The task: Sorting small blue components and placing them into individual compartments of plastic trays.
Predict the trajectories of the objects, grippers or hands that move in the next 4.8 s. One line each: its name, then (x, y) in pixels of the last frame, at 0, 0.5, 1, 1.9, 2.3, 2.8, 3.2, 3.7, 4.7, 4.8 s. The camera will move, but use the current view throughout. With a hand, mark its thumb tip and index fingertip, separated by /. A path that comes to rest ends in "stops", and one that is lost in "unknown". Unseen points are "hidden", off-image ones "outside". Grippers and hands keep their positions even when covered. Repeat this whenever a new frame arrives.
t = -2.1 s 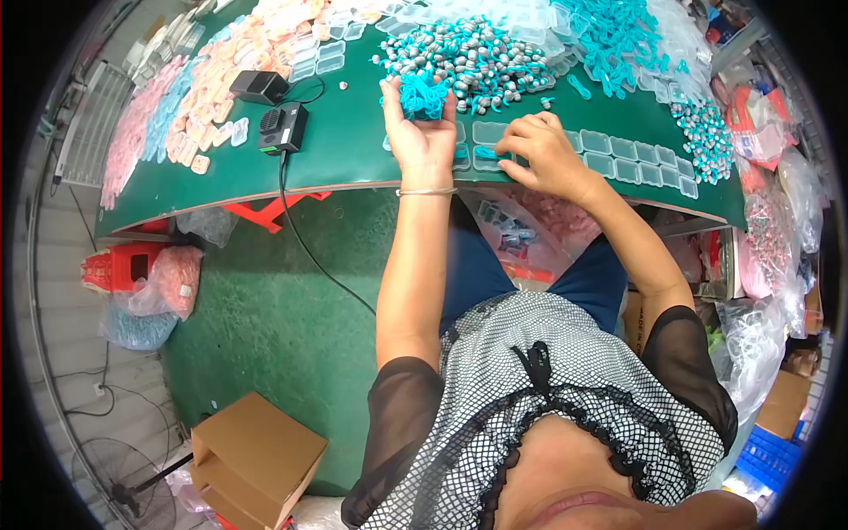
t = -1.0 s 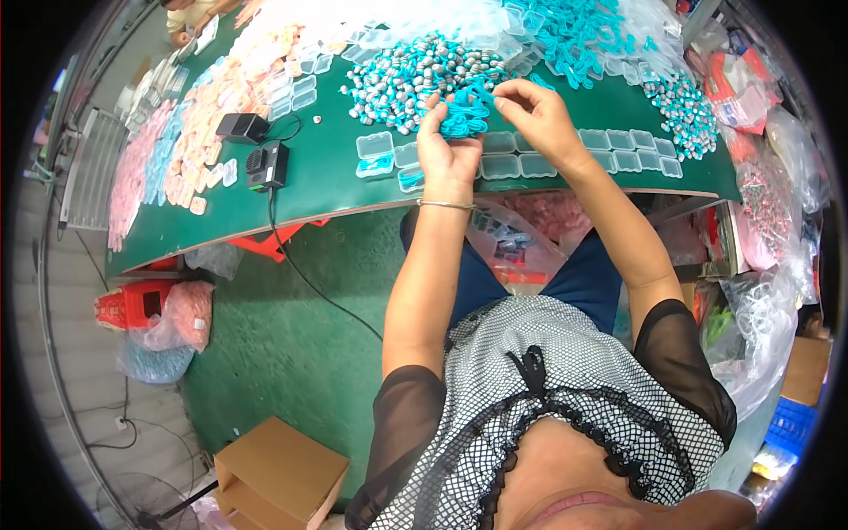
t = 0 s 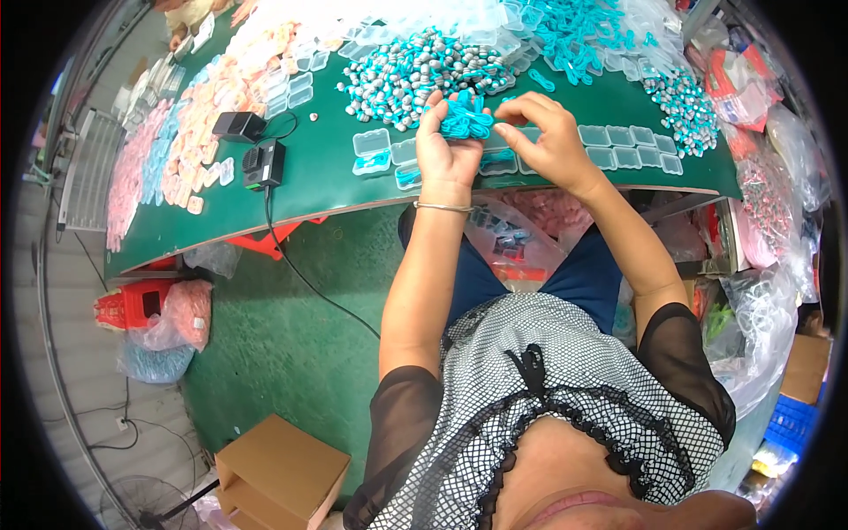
bunch of teal plastic clips: (465, 118) (493, 114) (483, 115) (534, 131) (552, 136) (515, 130) (515, 136) (531, 133) (551, 131) (557, 132)
teal plastic clip: hidden (521, 101) (528, 156) hidden hidden hidden hidden hidden hidden hidden
teal plastic clip: hidden hidden hidden hidden (576, 118) (569, 145) (560, 155) (575, 152) stops
left hand: (440, 101)/(435, 90) (473, 95)/(467, 86) (473, 99)/(453, 86) (536, 106)/(527, 94) (560, 108)/(561, 101) (520, 95)/(519, 86) (519, 101)/(521, 92) (535, 97)/(535, 90) (555, 98)/(555, 91) (557, 97)/(559, 91)
right hand: (498, 130)/(501, 118) (535, 103)/(531, 99) (543, 163)/(544, 154) (560, 120)/(548, 105) (581, 117)/(576, 108) (580, 143)/(578, 136) (565, 155)/(571, 147) (573, 133)/(571, 113) (598, 159)/(598, 154) (600, 156)/(601, 149)

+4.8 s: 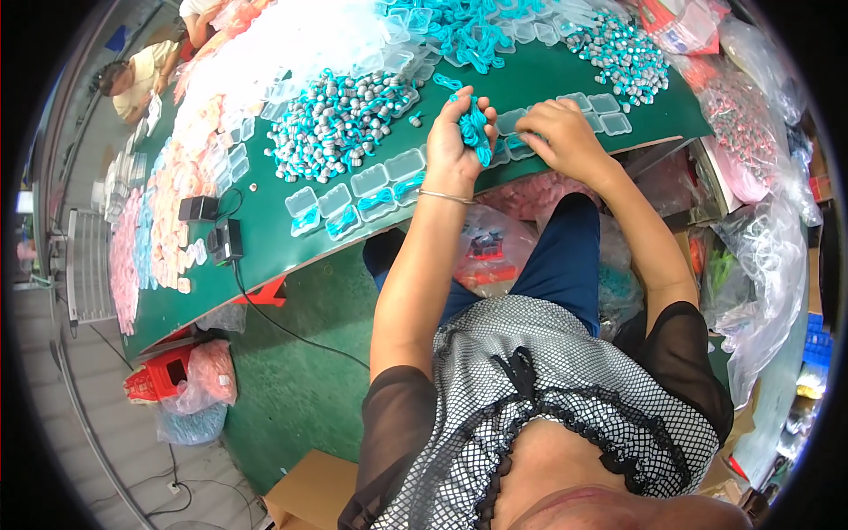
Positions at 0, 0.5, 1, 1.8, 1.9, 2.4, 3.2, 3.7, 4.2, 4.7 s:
bunch of teal plastic clips: (474, 131) (493, 105) (493, 99) (507, 106) (511, 106) (514, 107) (527, 115) (555, 113) (544, 120) (522, 124)
teal plastic clip: (517, 142) (525, 139) (535, 136) stops
teal plastic clip: hidden (524, 115) (562, 116) (566, 123) stops
teal plastic clip: hidden hidden hidden hidden hidden (582, 104) (572, 118) hidden hidden (580, 118)
teal plastic clip: hidden hidden hidden hidden hidden hidden hidden (569, 104) (608, 112) (607, 120)
left hand: (462, 95)/(467, 87) (469, 80)/(483, 82) (470, 79)/(482, 77) (485, 81)/(492, 79) (487, 81)/(493, 76) (499, 84)/(498, 76) (522, 89)/(511, 77) (555, 87)/(547, 80) (546, 85)/(541, 79) (522, 87)/(517, 78)
right hand: (527, 141)/(525, 134) (522, 124)/(516, 106) (575, 114)/(571, 106) (556, 117)/(557, 108) (543, 114)/(545, 105) (590, 115)/(591, 104) (584, 121)/(583, 114) (578, 108)/(577, 100) (623, 116)/(623, 107) (619, 122)/(622, 113)

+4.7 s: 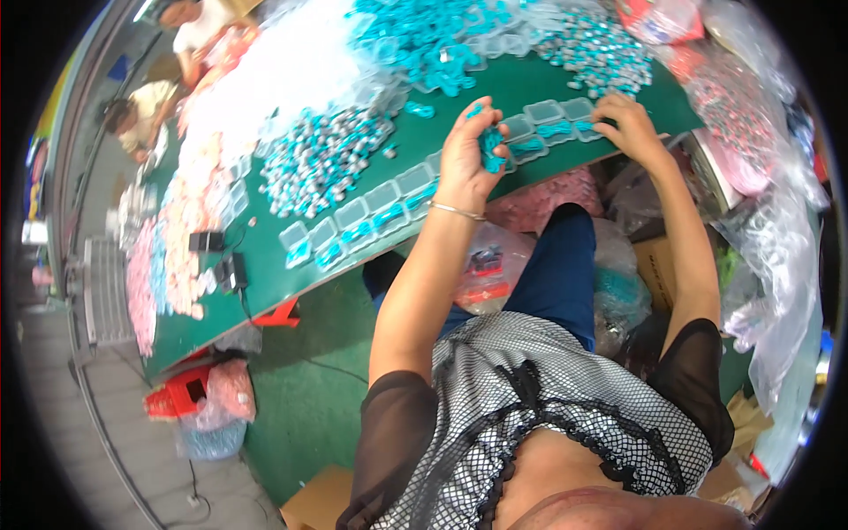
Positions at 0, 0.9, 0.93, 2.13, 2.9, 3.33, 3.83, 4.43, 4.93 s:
teal and grey earplug: hidden hidden hidden hidden hidden (418, 132) (568, 127) (576, 132) (582, 136)
teal and grey earplug: hidden hidden hidden hidden hidden (567, 80) (589, 125) (595, 129) (600, 133)
left hand: (486, 109)/(483, 99) (347, 116)/(338, 102) (359, 115)/(352, 100) (394, 156)/(394, 149) (392, 158)/(390, 148) (418, 139)/(409, 128) (568, 128)/(562, 121) (576, 136)/(577, 135) (476, 127)/(476, 120)
right hand: (598, 128)/(600, 118) (591, 114)/(589, 108) (588, 115)/(587, 110) (575, 145)/(574, 140) (576, 88)/(571, 86) (571, 80)/(564, 69) (599, 126)/(599, 117) (599, 136)/(599, 131) (578, 88)/(574, 85)

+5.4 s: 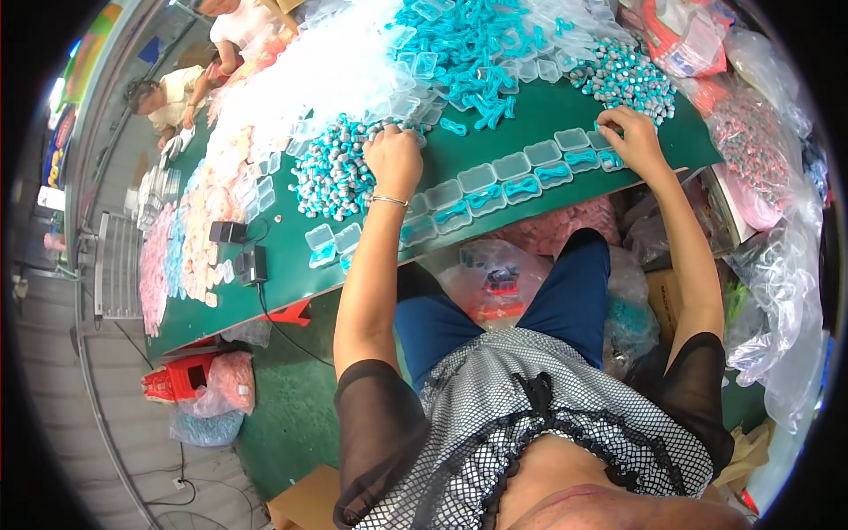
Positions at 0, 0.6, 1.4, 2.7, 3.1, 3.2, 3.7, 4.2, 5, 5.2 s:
clear hinged plastic case: hidden hidden (429, 140) (479, 102) (485, 129) stops
teal and grey earplug: hidden hidden hidden hidden (444, 149) (463, 148) (553, 151) (582, 159) (575, 165) (575, 165)
teal and grey earplug: (598, 126) hidden hidden hidden (608, 152) (603, 148) (618, 151) (592, 159) stops
left hand: (412, 142)/(409, 144) (416, 144)/(419, 142) (399, 135)/(384, 128) (473, 107)/(468, 94) (433, 148)/(440, 141) (426, 142)/(433, 138) (548, 155)/(549, 150) (572, 166)/(573, 161) (552, 161)/(548, 154) (495, 160)/(490, 154)
right hand: (604, 130)/(604, 122) (599, 137)/(599, 129) (583, 142)/(580, 134) (602, 155)/(600, 146) (612, 154)/(611, 146) (610, 152)/(609, 143) (622, 155)/(622, 145) (596, 164)/(595, 158) (604, 108)/(604, 103) (597, 101)/(598, 94)

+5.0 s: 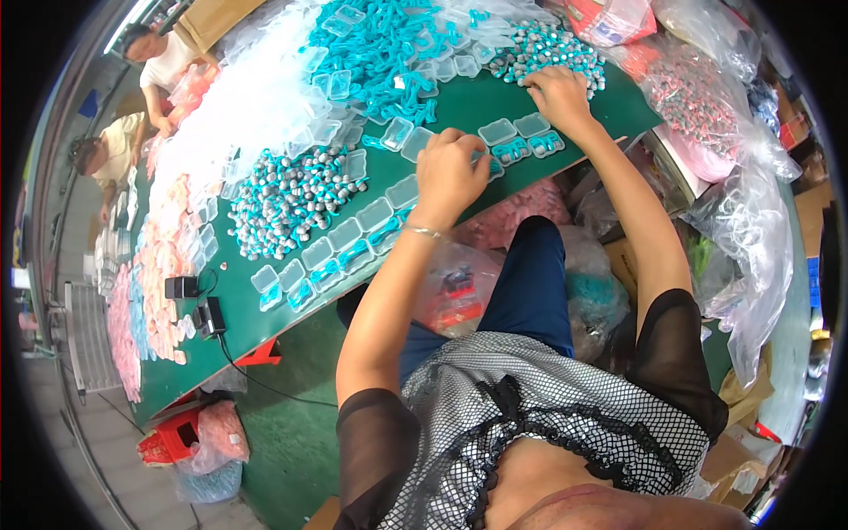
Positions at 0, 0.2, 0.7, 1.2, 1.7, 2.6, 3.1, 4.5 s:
teal and grey earplug: hidden hidden (359, 180) (387, 176) (420, 172) (487, 165) stops
teal and grey earplug: hidden hidden (525, 86) (523, 105) (503, 160) (500, 153) (502, 163) (502, 163)
teal and grey earplug: hidden hidden hidden hidden hidden hidden (333, 198) (438, 184)
teal and grey earplug: hidden hidden hidden hidden hidden hidden (516, 81) (465, 182)
left hand: (482, 158)/(477, 151) (423, 168)/(417, 163) (355, 188)/(353, 177) (371, 186)/(375, 179) (429, 174)/(427, 166) (478, 179)/(478, 170) (335, 200)/(332, 192) (433, 188)/(434, 179)
right hand: (531, 92)/(530, 87) (523, 86)/(524, 79) (523, 90)/(520, 85) (528, 110)/(525, 100) (511, 169)/(507, 159) (507, 151)/(506, 143) (518, 84)/(514, 76) (471, 186)/(468, 177)

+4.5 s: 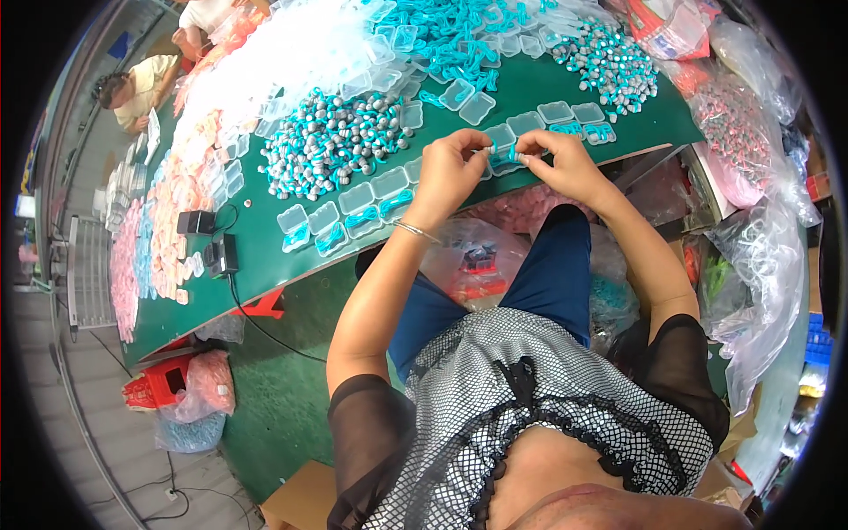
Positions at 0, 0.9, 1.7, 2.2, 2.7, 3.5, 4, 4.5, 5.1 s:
teal and grey earplug: (492, 150) (504, 159) (499, 167) stops
teal and grey earplug: hidden hidden (378, 148) (401, 133) (466, 167) (464, 171) (465, 170) (463, 178) (463, 178)
teal and grey earplug: hidden hidden (571, 79) (539, 117) (479, 165) stops
left hand: (486, 152)/(488, 144) (496, 165)/(494, 162) (377, 153)/(375, 142) (395, 144)/(394, 142) (461, 175)/(463, 171) (461, 181)/(460, 177) (462, 181)/(462, 170) (412, 128)/(413, 121) (398, 139)/(395, 135)
right hand: (524, 158)/(522, 149) (525, 163)/(524, 158) (579, 85)/(578, 79) (549, 121)/(545, 112) (492, 171)/(491, 165) (493, 170)/(490, 164) (492, 170)/(489, 163) (513, 159)/(510, 150) (579, 71)/(577, 66)

